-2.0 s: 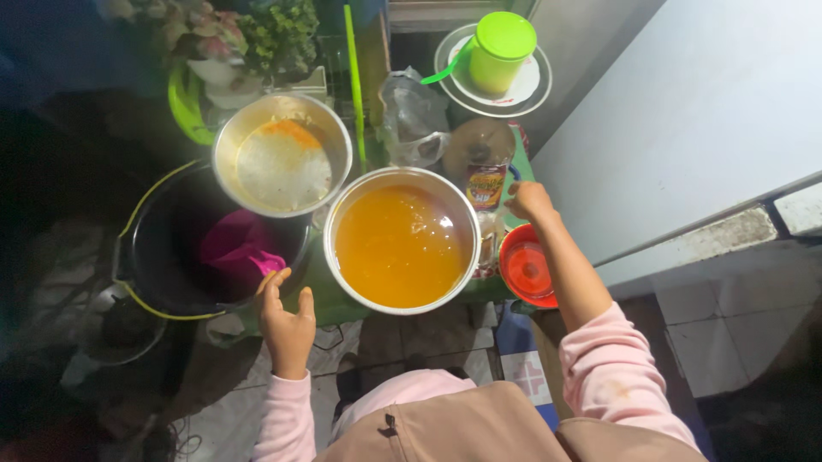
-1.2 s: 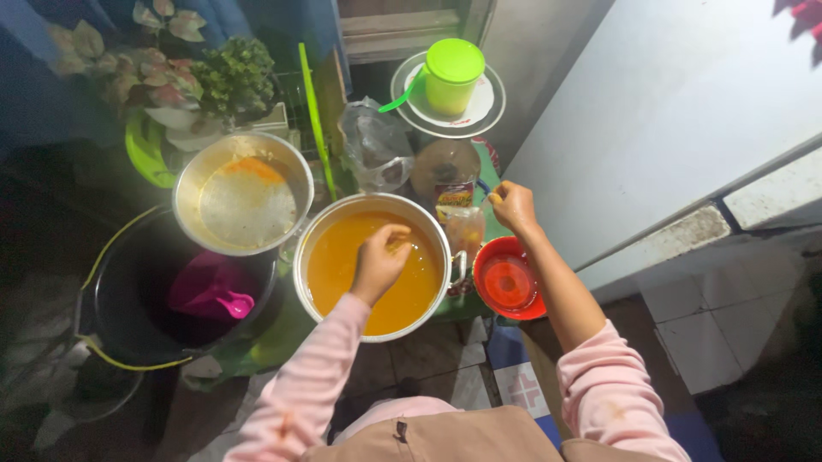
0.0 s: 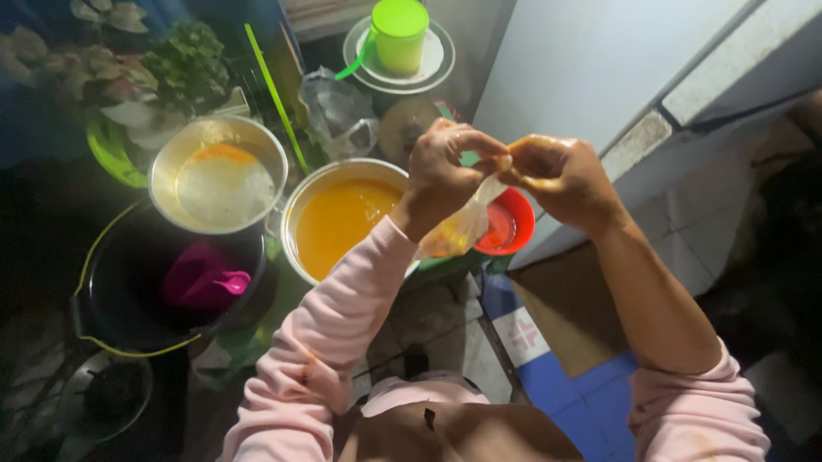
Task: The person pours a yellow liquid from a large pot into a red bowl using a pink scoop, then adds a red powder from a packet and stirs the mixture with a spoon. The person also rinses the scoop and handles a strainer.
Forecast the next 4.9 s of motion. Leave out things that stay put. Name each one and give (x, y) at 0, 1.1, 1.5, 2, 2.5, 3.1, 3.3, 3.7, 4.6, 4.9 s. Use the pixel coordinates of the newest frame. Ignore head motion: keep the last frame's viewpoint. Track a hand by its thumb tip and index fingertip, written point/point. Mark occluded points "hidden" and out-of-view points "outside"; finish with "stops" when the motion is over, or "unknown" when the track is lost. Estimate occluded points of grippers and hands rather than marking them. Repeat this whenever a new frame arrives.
small clear bag of yellow scraps: (455, 228) (552, 337) (534, 325) (514, 315) (519, 314) (579, 332) (586, 344) (588, 356) (580, 352) (534, 330)
left hand: (497, 167)/(502, 153) (516, 308)/(513, 265) (510, 311)/(507, 275) (501, 318)/(495, 287) (507, 318)/(505, 290) (562, 326)/(570, 304) (576, 331)/(585, 310) (592, 343)/(598, 320) (584, 338)/(589, 319) (592, 342)/(598, 321)
right hand: (504, 174)/(502, 165) (557, 302)/(562, 291) (543, 310)/(545, 301) (518, 303)/(523, 301) (522, 303)/(526, 303) (582, 326)/(584, 329) (592, 336)/(594, 341) (596, 346)/(599, 350) (588, 344)/(594, 343) (599, 340)/(623, 334)

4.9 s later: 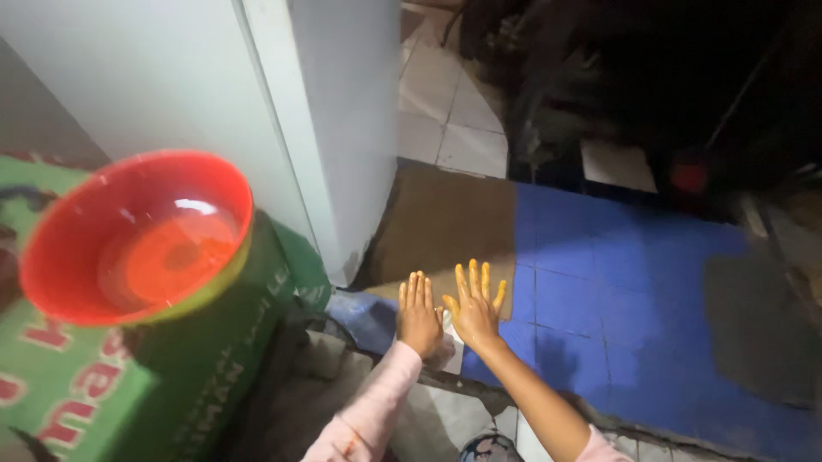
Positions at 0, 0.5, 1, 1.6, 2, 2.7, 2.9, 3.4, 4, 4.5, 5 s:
left hand: (442, 309)/(425, 280) (461, 261)/(430, 204) (399, 164)/outside unknown
right hand: (446, 300)/(459, 268) (462, 241)/(490, 184) (433, 16)/outside unknown

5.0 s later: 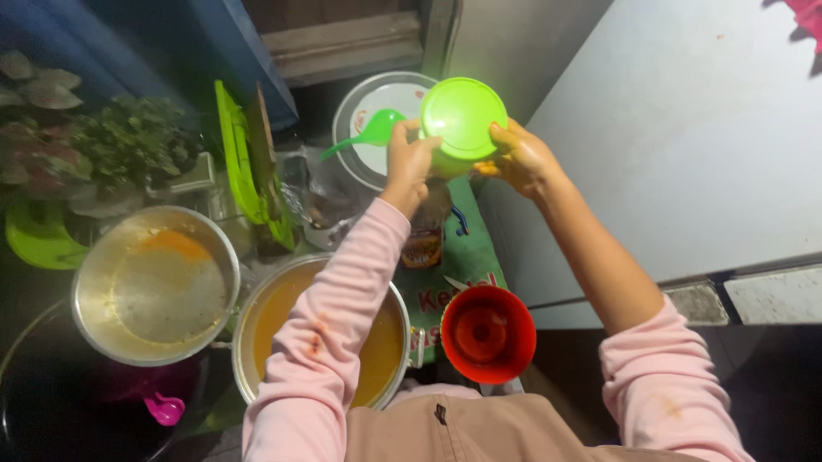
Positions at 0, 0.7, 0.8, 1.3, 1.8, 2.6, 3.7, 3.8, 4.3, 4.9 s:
green lidded container: (461, 123) (509, 244) (499, 248) (488, 252) (487, 253) (467, 264) stops
green plastic ladle: (372, 131) (372, 131) (372, 131) (372, 131) (372, 131) (387, 137) (295, 143) (272, 148) (197, 193) (164, 203)
white bowl with red print: (396, 126) (396, 126) (396, 126) (396, 126) (396, 126) (411, 139) (385, 119) (350, 124) (244, 178) (216, 148)
left hand: (439, 138)/(424, 122) (487, 253)/(484, 247) (481, 257)/(480, 253) (471, 260)/(471, 258) (473, 260)/(471, 260) (368, 152)/(363, 140) (313, 154)/(325, 157) (263, 165)/(299, 165) (238, 205)/(237, 197) (190, 226)/(197, 225)
right hand: (493, 127)/(482, 120) (531, 238)/(526, 230) (521, 242)/(520, 232) (508, 246)/(504, 235) (510, 249)/(507, 235) (446, 162)/(462, 145) (441, 119)/(448, 98) (421, 116)/(419, 91) (283, 117)/(269, 106) (235, 114)/(234, 97)

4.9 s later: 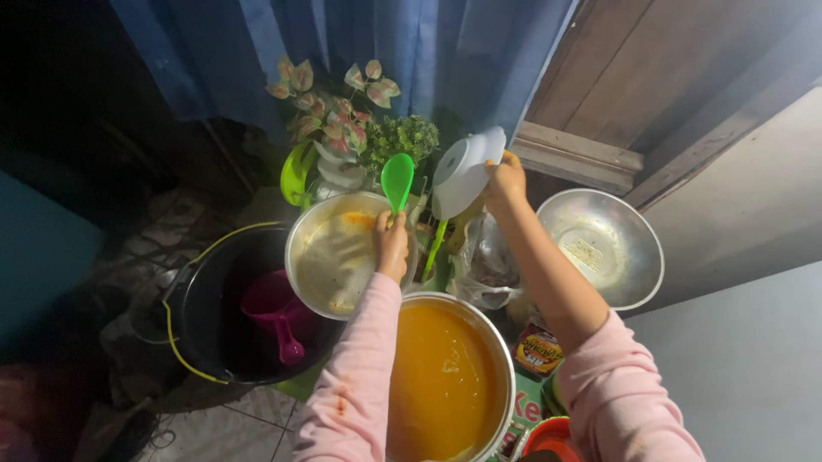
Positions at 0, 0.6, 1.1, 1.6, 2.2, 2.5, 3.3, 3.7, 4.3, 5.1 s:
green plastic ladle: (397, 185) (403, 183) (421, 191) (536, 258) (571, 394) (570, 386) (580, 388) stops
white bowl with red print: (466, 173) (455, 178) (440, 187) stops
dark printed packet in clear plastic: (539, 350) (539, 350) (539, 350) (539, 350) (539, 350) (539, 350) (539, 350) (516, 365) (521, 369) (539, 373)
left hand: (402, 211)/(402, 213) (407, 208)/(405, 208) (427, 215)/(424, 207) (525, 322)/(526, 301) (536, 328)/(535, 320) (534, 319)/(532, 311) (511, 339)/(512, 327) (500, 367)/(499, 356) (504, 371)/(504, 360) (518, 384)/(516, 366)
right hand: (487, 161)/(492, 150) (467, 174)/(475, 162) (470, 200)/(482, 192) (539, 287)/(541, 273) (578, 416)/(593, 408) (570, 408)/(585, 401) (548, 358)/(553, 349) (527, 341)/(526, 344) (522, 364)/(530, 354) (571, 374)/(571, 372)

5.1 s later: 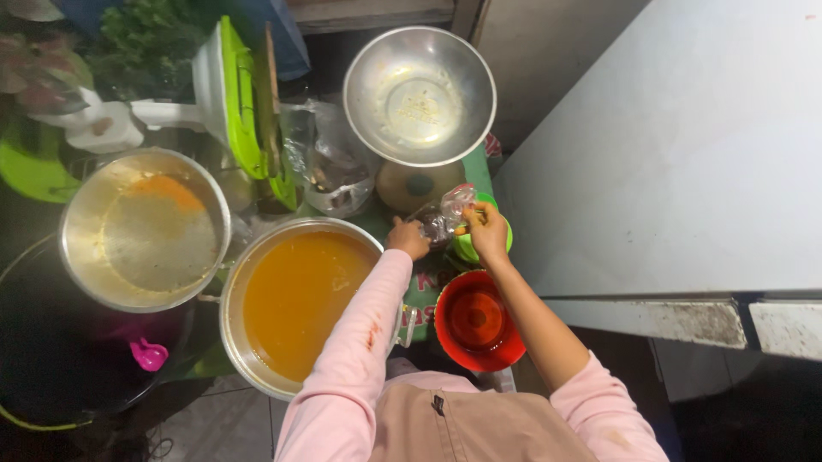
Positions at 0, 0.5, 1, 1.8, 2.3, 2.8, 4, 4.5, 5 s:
dark printed packet in clear plastic: (437, 227) (437, 227) (418, 216) (417, 271) (397, 445) outside outside outside outside
small clear sachet with red print: (459, 200) (487, 261) (488, 270) outside hidden hidden hidden outside (452, 433)
left hand: (427, 241)/(420, 224) (422, 232)/(423, 230) (404, 215)/(405, 217) (407, 254)/(409, 254) (359, 438)/(308, 385) outside/(392, 460) outside outside outside/(282, 448)
right hand: (465, 213)/(465, 209) (494, 264)/(493, 260) (494, 262)/(493, 258) (439, 304)/(430, 292) (432, 422)/(419, 418) outside outside (565, 458)/(571, 450) (471, 341)/(476, 335)

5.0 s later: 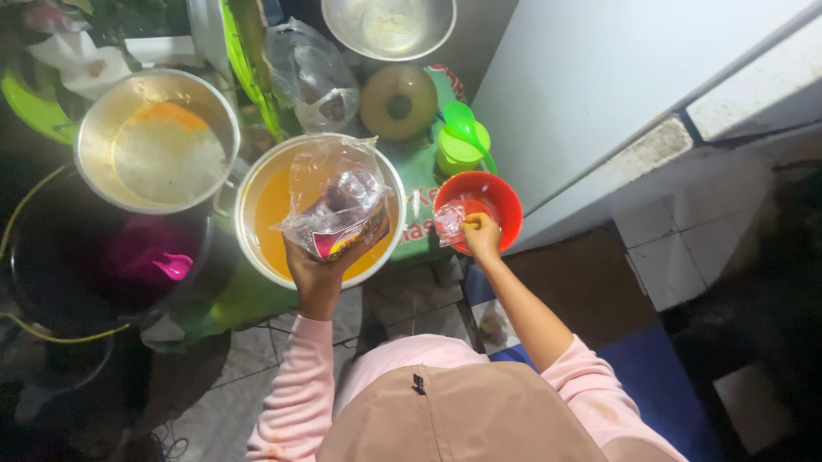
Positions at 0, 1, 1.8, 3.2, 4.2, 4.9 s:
dark printed packet in clear plastic: (338, 216) (375, 138) (416, 115) (409, 132) stops
small clear sachet with red print: (450, 223) (409, 181) hidden hidden hidden (498, 189)
left hand: (366, 242)/(318, 205) (392, 166)/(355, 136) (429, 138)/(398, 102) (386, 126)/(387, 124) (401, 136)/(398, 122) (445, 207)/(431, 196)
right hand: (462, 223)/(466, 218) (439, 181)/(438, 176) (436, 100)/(434, 91) (425, 110)/(422, 102) (409, 210)/(411, 206) (503, 183)/(506, 194)

